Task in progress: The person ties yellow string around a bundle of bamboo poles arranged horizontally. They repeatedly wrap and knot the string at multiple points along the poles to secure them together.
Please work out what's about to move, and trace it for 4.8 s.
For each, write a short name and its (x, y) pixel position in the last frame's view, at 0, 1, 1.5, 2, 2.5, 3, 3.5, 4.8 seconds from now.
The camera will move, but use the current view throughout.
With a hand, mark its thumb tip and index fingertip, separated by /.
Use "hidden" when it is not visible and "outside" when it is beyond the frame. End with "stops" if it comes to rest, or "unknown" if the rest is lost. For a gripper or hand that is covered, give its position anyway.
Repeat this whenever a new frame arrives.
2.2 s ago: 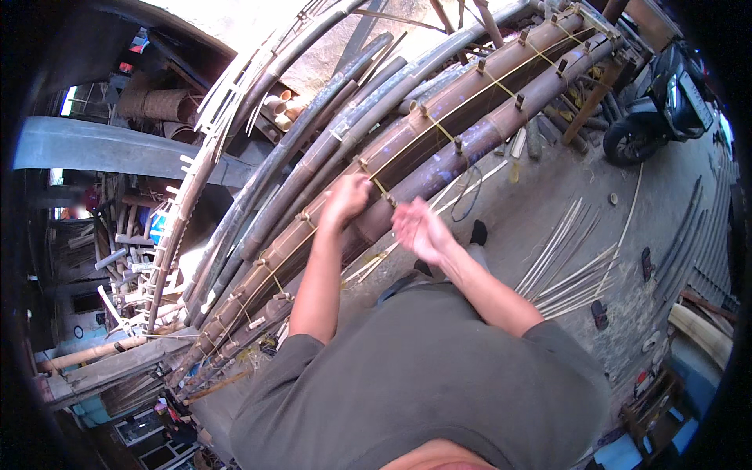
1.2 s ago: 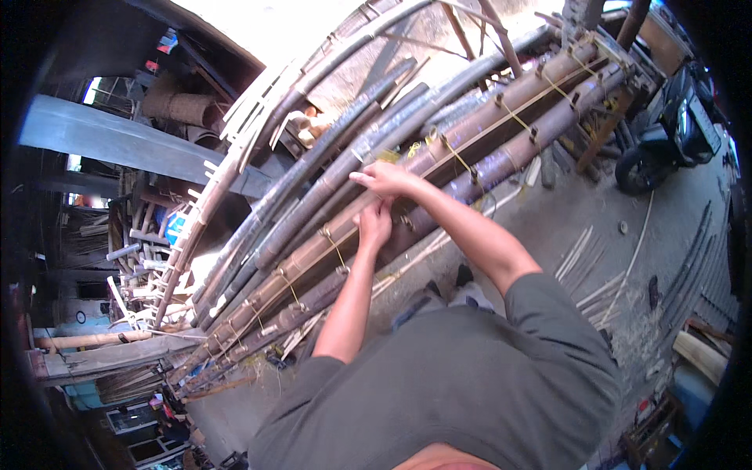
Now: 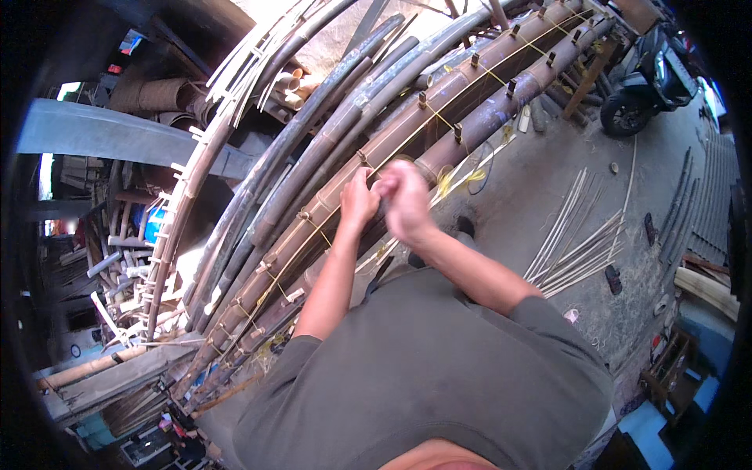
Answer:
yellow string: (320, 231) (319, 239) (319, 243) (289, 232) (314, 240) stops
yellow string: (275, 282) (275, 282) (275, 282) (275, 282) (279, 284) (283, 287) (262, 270) (277, 285)
left hand: (379, 181)/(372, 175) (336, 127)/(335, 129) (322, 228)/(320, 221) (312, 223)/(314, 221) (282, 176)/(289, 176) (276, 276)/(276, 271) (281, 266)/(286, 262) (261, 319)/(257, 307)
right hand: (398, 162)/(391, 172) (393, 248)/(399, 244) (362, 233)/(352, 237) (271, 220)/(286, 237) (323, 288)/(337, 289) (313, 302)/(302, 309) (239, 270)/(253, 265) (212, 332)/(217, 335)

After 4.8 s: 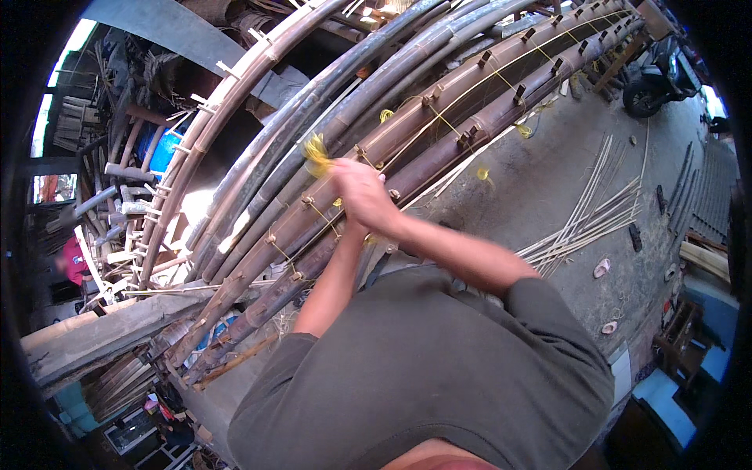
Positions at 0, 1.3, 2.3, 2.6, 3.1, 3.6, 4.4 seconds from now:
yellow string: (284, 256) hidden hidden hidden (280, 255) (269, 270) (295, 250)
left hand: (384, 187)/(375, 174) (308, 183)/(306, 185) (309, 196)/(319, 198) (301, 153)/(301, 154) (301, 255)/(301, 247) (293, 254)/(302, 249) (290, 185)/(286, 183)
right hand: (332, 174)/(329, 190) (357, 267)/(349, 264) (336, 272)/(352, 273) (354, 262)/(361, 257) (311, 251)/(304, 257) (234, 244)/(249, 260) (382, 248)/(372, 258)

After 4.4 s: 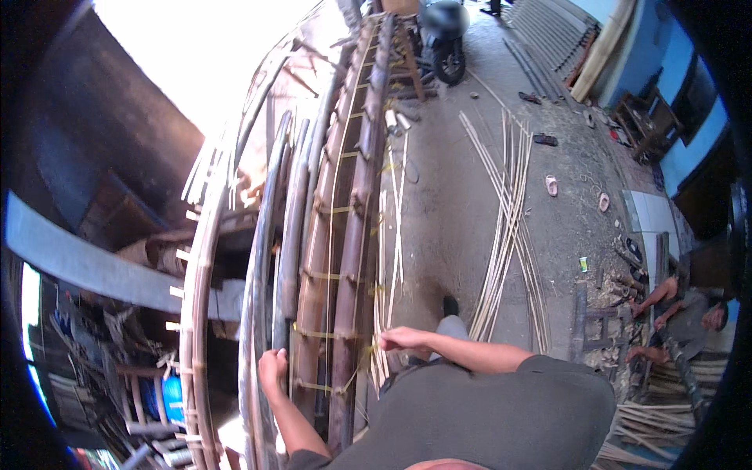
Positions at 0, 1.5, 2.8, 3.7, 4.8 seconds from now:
bunch of thin bamboo strips: (512, 223) (527, 191) (518, 211) (540, 180) (509, 116)
left hand: (282, 350)/(279, 353) (503, 267)/(495, 261) (469, 286)/(475, 272) (490, 256)/(485, 263) (513, 134)/(522, 143)
right hand: (381, 334)/(383, 348) (510, 244)/(510, 248) (506, 259)/(508, 259) (529, 253)/(528, 257) (532, 103)/(525, 104)

